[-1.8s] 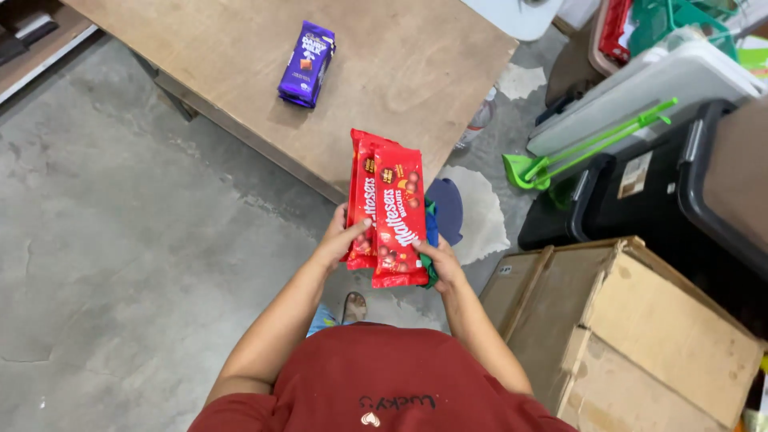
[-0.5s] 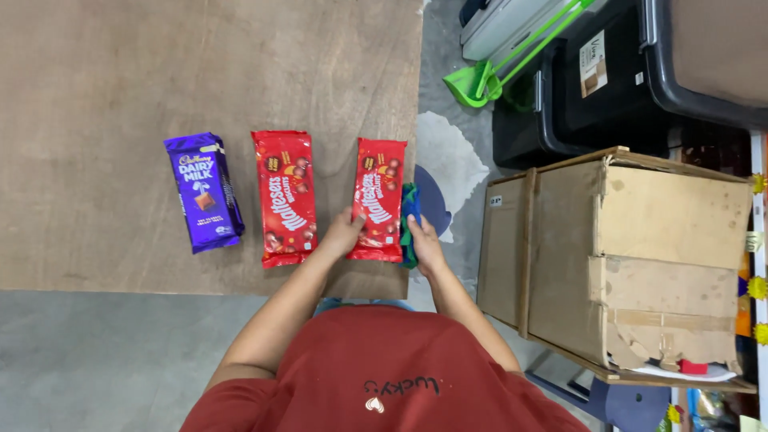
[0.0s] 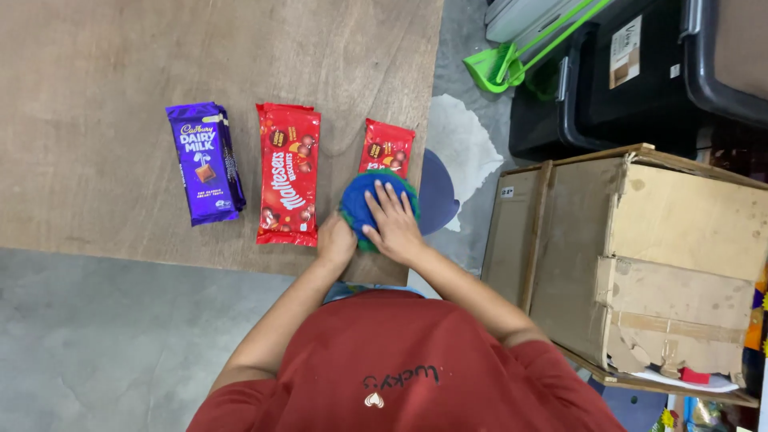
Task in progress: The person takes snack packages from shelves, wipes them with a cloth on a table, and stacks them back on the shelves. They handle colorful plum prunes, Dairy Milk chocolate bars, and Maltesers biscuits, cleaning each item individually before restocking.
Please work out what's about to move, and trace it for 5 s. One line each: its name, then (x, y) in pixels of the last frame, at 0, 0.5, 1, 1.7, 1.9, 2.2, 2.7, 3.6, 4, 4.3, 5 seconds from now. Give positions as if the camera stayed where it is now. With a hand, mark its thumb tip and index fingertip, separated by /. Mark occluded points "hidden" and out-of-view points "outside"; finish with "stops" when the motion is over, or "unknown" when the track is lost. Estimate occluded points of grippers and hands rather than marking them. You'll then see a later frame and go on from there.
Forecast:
red Maltesers biscuit pack: (384, 168) (383, 167) (382, 189) (379, 200) (375, 194) (379, 174) (378, 177) (374, 190) (372, 187) (365, 181) (341, 169)
round blue and green cloth: (377, 206) (377, 196) (379, 183) (383, 170) (395, 154) (380, 199) (377, 194) (380, 185) (392, 190) (385, 211) (354, 170)
left hand: (354, 221)/(350, 210) (350, 227)/(347, 213) (353, 220)/(349, 215) (353, 218)/(350, 212) (354, 218)/(350, 212) (350, 220)/(346, 212) (351, 220)/(345, 219) (351, 219)/(345, 214) (351, 219)/(346, 214) (352, 223)/(345, 218) (332, 210)/(318, 181)
right hand: (366, 228)/(372, 193) (361, 209)/(363, 174) (361, 194)/(372, 159) (362, 196)/(360, 158) (372, 165)/(385, 131) (369, 218)/(368, 184) (359, 216)/(359, 180) (357, 190)/(365, 163) (376, 190)/(383, 172) (364, 219)/(374, 194) (352, 186)/(357, 149)

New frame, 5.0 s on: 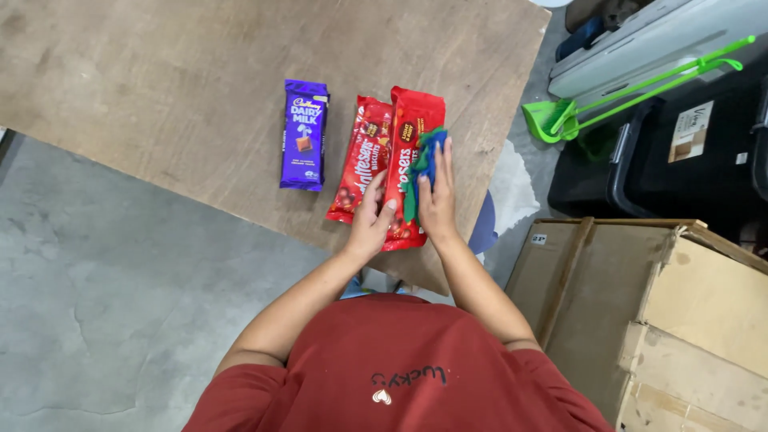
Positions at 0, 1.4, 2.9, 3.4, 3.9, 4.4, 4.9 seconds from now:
red Maltesers biscuit pack: (412, 166) (223, 135) (141, 122) (121, 111) (141, 119) (128, 138) (124, 119)
round blue and green cloth: (425, 168) (275, 209) (158, 101) (64, 97) (71, 88) (81, 72) (114, 63)
left hand: (394, 202)/(385, 173) (215, 172)/(208, 148) (111, 111)/(95, 99) (93, 86)/(89, 79) (100, 86)/(105, 95) (91, 84)/(97, 90) (84, 74)/(88, 81)
right hand: (420, 182)/(432, 149) (273, 197)/(280, 191) (161, 106)/(170, 93) (65, 120)/(60, 75) (73, 105)/(67, 69) (66, 83)/(64, 51) (107, 62)/(116, 48)

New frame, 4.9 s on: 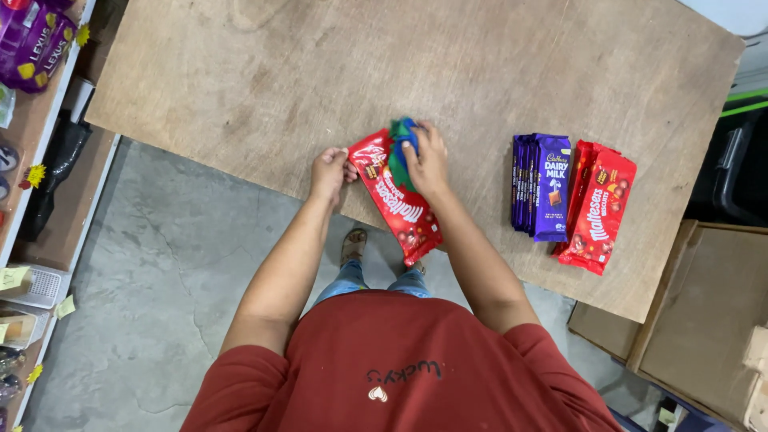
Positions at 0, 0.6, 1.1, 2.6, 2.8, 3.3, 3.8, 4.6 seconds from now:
red Maltesers biscuit pack: (395, 198) (407, 189) (413, 192) (403, 172) (405, 162) (414, 171) (427, 185) (422, 192)
round blue and green cloth: (404, 150) (417, 168) (434, 161) (443, 207) (429, 197) (457, 194) (483, 215) (486, 198)
left hand: (345, 149)/(349, 157) (378, 152)/(380, 138) (359, 162)/(356, 162) (356, 155)/(348, 141) (385, 175)/(379, 149) (386, 171)/(386, 146) (412, 176)/(415, 163) (412, 186)/(419, 183)
right hand: (401, 150)/(406, 135) (415, 191)/(419, 162) (439, 164)/(437, 159) (416, 229)/(427, 194) (400, 218)/(411, 180) (432, 202)/(440, 173) (485, 222)/(497, 203) (490, 203)/(497, 187)

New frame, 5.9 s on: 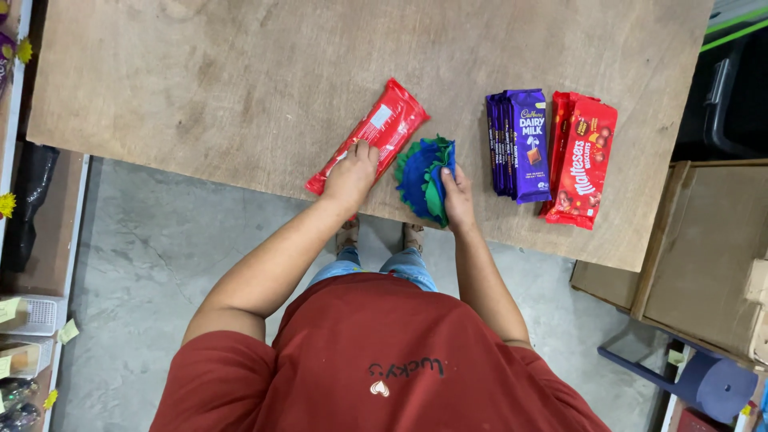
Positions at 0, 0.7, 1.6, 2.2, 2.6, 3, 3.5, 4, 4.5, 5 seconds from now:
red Maltesers biscuit pack: (371, 138) (360, 143) (358, 145) (357, 145) (355, 153) (365, 142) (360, 146) (358, 151) stops
round blue and green cloth: (426, 179) (375, 176) (415, 148) (377, 167) (404, 155) (351, 176) (367, 163) (407, 150) (425, 131) (407, 138)
left hand: (363, 166)/(365, 153) (355, 145)/(353, 142) (346, 157)/(351, 144) (313, 175)/(311, 171) (314, 176)/(309, 172) (312, 184)/(311, 169) (315, 174)/(312, 172) (316, 173)/(312, 172) (340, 178)/(337, 158) (346, 186)/(354, 165)
right hand: (444, 169)/(437, 160) (355, 195)/(350, 168) (393, 158)/(404, 130) (353, 187)/(356, 156) (380, 167)/(383, 137) (326, 201)/(326, 171) (343, 181)/(345, 149) (384, 162)/(393, 137) (426, 140)/(435, 116) (392, 158)/(395, 134)

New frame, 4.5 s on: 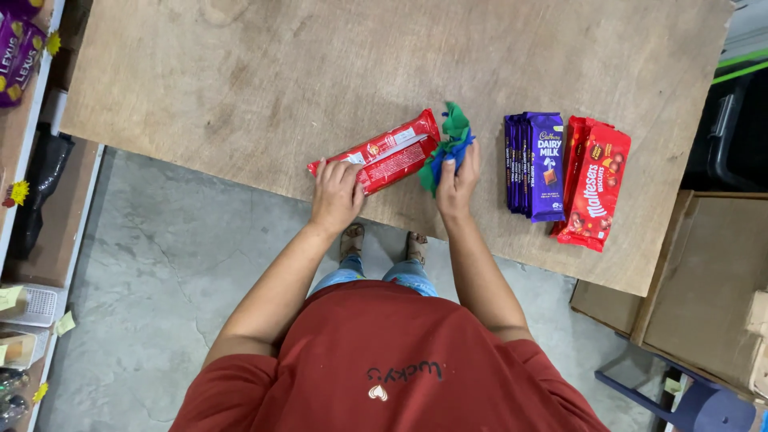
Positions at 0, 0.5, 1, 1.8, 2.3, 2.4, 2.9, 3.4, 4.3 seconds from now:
red Maltesers biscuit pack: (379, 157) (376, 159) (384, 167) (376, 168) (373, 167) (373, 167) (379, 164) (402, 152) (400, 163)
round blue and green cloth: (448, 146) (428, 152) (441, 184) (462, 196) (472, 185) (473, 185) (476, 185) (482, 204) (399, 152)
left hand: (361, 186)/(359, 166) (364, 193)/(374, 174) (365, 202)/(374, 179) (423, 173)/(432, 158) (429, 177)/(430, 156) (429, 181)/(430, 156) (427, 181)/(434, 162) (434, 193)/(447, 180) (342, 141)/(335, 135)
right hand: (448, 155)/(458, 133) (411, 170)/(416, 147) (438, 190)/(440, 182) (444, 170)/(449, 154) (437, 166)/(441, 163) (436, 165)/(437, 161) (445, 173)/(449, 172) (453, 196)/(454, 191) (370, 183)/(379, 142)

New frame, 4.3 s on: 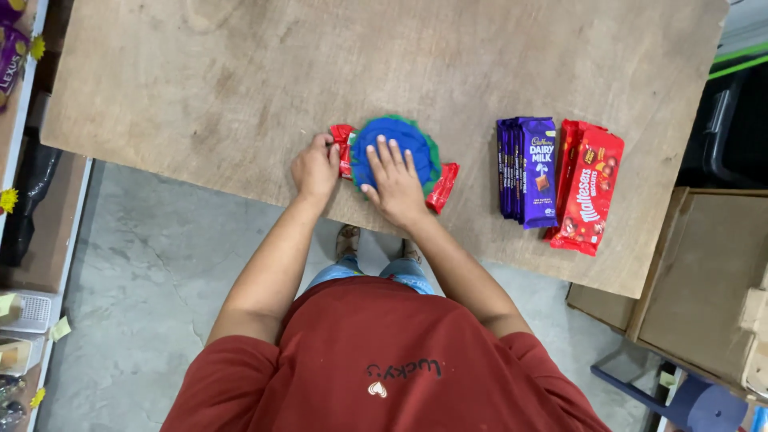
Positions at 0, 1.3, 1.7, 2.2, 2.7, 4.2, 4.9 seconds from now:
red Maltesers biscuit pack: (394, 168) (414, 169) (379, 155) (382, 159) (349, 154) stops
red Maltesers biscuit pack: (589, 188) (589, 188) (589, 188) (589, 188) (589, 188) (668, 195) (405, 174)
round blue and green cloth: (394, 156) (367, 127) (420, 166) (456, 184) (512, 230) (670, 238) (451, 209)
left hand: (336, 145)/(329, 140) (334, 154)/(327, 152) (332, 145)/(325, 153) (331, 150)/(326, 151) (509, 197)/(510, 175) (636, 216)/(631, 187) (396, 183)/(383, 168)
right hand: (364, 188)/(373, 146) (340, 151)/(340, 122) (391, 194)/(395, 159) (435, 210)/(434, 184) (518, 247)/(536, 231) (668, 238)/(672, 222) (455, 218)/(447, 199)

